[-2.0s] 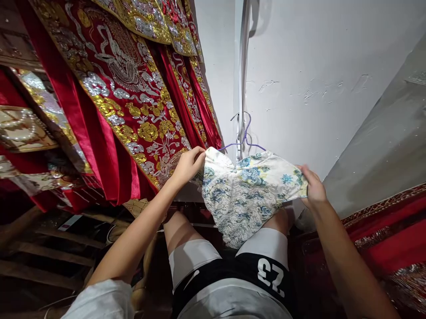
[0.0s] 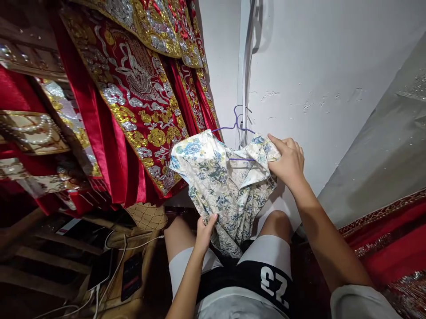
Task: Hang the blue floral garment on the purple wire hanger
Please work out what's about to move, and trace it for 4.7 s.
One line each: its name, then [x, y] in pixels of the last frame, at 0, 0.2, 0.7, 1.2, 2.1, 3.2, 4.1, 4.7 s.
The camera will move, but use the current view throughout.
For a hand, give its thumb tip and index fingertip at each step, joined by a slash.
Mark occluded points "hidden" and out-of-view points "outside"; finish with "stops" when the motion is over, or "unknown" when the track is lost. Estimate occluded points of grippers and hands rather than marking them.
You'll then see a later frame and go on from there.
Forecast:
blue floral garment: [225, 186] [229, 193] [227, 197] [230, 196] [238, 192] [238, 192] [244, 230] [252, 216]
purple wire hanger: [236, 137] [240, 150] [239, 156] stops
left hand: [216, 214]/[215, 210] [220, 219]/[218, 218] [223, 221]/[221, 220] unknown
right hand: [268, 156]/[268, 138] [270, 175]/[271, 155] [233, 210]/[236, 226] [238, 215]/[239, 223] [246, 168]/[248, 178] [239, 205]/[241, 212] [241, 211]/[237, 210] [268, 192]/[268, 192]

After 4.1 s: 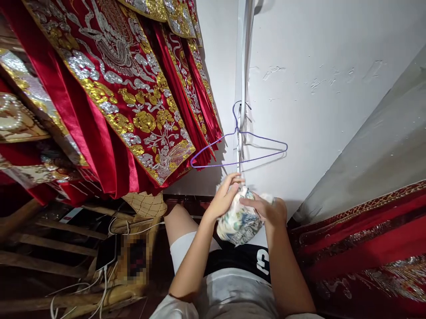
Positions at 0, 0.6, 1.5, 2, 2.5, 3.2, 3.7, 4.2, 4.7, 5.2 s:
blue floral garment: [241, 217] [250, 204] [236, 194] [247, 186] [252, 185] [244, 175] [210, 238] [229, 189] [235, 186] [227, 185]
purple wire hanger: [238, 146] [238, 146] [241, 145] [240, 140] [237, 137] [229, 125] [204, 194] [267, 149] [242, 143] [244, 140]
left hand: [239, 185]/[244, 180] [227, 204]/[229, 201] [204, 155]/[209, 149] [204, 148]/[207, 150] [207, 138]/[212, 142] [215, 130]/[210, 138] [225, 147]/[234, 154] [201, 156]/[212, 157] [205, 190]/[205, 187] [208, 200]/[205, 200]
right hand: [239, 199]/[235, 198] [267, 180]/[267, 180] [267, 169]/[263, 171] [285, 158]/[283, 158] [286, 138]/[270, 154] [278, 133]/[254, 140] [235, 188]/[234, 154] [273, 170]/[289, 144] [268, 172]/[275, 143] [230, 193]/[237, 207]

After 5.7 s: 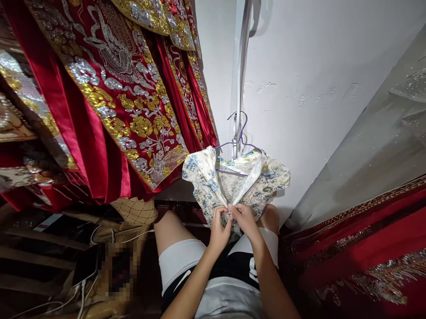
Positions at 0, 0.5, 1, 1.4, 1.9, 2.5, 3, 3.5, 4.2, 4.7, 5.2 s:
blue floral garment: [234, 186] [234, 184] [235, 188] [236, 190] [236, 190] [237, 225] [241, 231] [230, 213] [236, 204] [229, 204] [235, 204]
purple wire hanger: [238, 151] [238, 151] [238, 151] [238, 151] [238, 151] [238, 151] [238, 151] [238, 151] [245, 158] [246, 161] [250, 160]
left hand: [229, 216]/[228, 212] [232, 208]/[230, 209] [227, 191]/[224, 187] [231, 146]/[230, 151] [198, 188]/[197, 194] [255, 207]/[255, 205] [230, 208]/[227, 217] unknown
right hand: [229, 204]/[233, 216] [238, 192]/[237, 198] [238, 159]/[236, 161] [241, 166]/[242, 172] [238, 204]/[244, 211] [252, 189]/[243, 205] [244, 210]/[250, 214] [252, 168]/[248, 166] [262, 181]/[263, 186] [263, 181]/[269, 187] [263, 182]/[268, 188]

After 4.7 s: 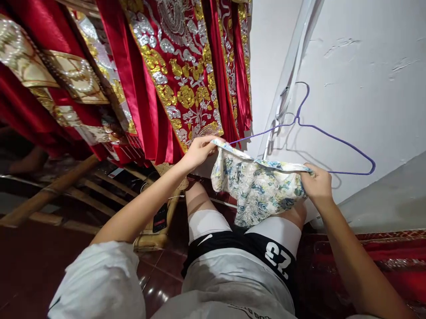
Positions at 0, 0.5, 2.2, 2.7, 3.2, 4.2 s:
blue floral garment: [258, 188] [263, 189] [295, 175] [318, 171] [269, 213] [255, 169]
purple wire hanger: [296, 144] [296, 144] [304, 121] [329, 111] [258, 154] [276, 116]
left hand: [221, 143]/[225, 146] [236, 138]/[236, 146] [265, 123]/[267, 124] [282, 124]/[287, 109] [258, 141]/[263, 146] [208, 181]/[225, 184]
right hand: [301, 172]/[307, 179] [301, 173]/[306, 180] [414, 157]/[377, 171] outside/[391, 180] [298, 247]/[299, 214] [297, 131]/[309, 110]

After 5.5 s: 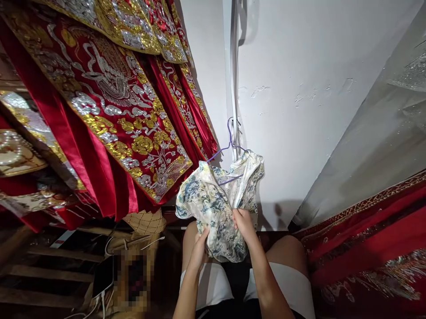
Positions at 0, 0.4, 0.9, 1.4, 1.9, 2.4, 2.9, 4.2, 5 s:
blue floral garment: [223, 204] [233, 188] [236, 185] [236, 185] [234, 184] [235, 184] [235, 186] [235, 190] [252, 194]
right hand: [231, 208]/[235, 220] [234, 212]/[234, 225] [234, 213]/[235, 224] [239, 211]/[241, 224] [240, 212]/[240, 224] [241, 217]/[243, 214] [238, 215]/[236, 219] [240, 166]/[236, 169] [301, 153]/[299, 161]

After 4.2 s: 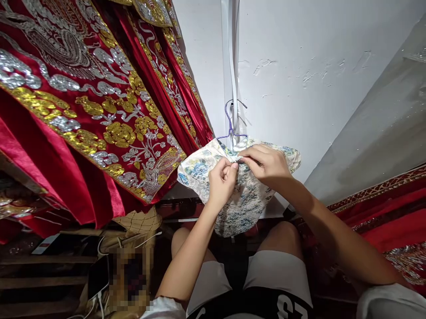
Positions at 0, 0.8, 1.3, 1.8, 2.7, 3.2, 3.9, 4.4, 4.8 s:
blue floral garment: [238, 184] [256, 187] [243, 193] [225, 218] [263, 232] [243, 206] [238, 201] [233, 200] [229, 204]
purple wire hanger: [231, 137] [231, 137] [231, 137] [231, 137] [231, 137] [231, 137] [231, 137] [231, 137] [239, 154]
left hand: [240, 163]/[232, 174] [221, 176]/[216, 173] [202, 156]/[204, 160] [204, 191]/[204, 195] [236, 216]/[222, 227] [211, 219]/[201, 224] [182, 191]/[184, 191] [179, 165]/[179, 162] [190, 152]/[197, 149]
right hand: [244, 157]/[238, 160] [320, 140]/[315, 150] [300, 178]/[303, 185] [241, 199]/[242, 209] [264, 214]/[265, 217] [257, 169]/[253, 171] [259, 169]/[260, 175] [258, 175]/[264, 181] [258, 183]/[255, 184]

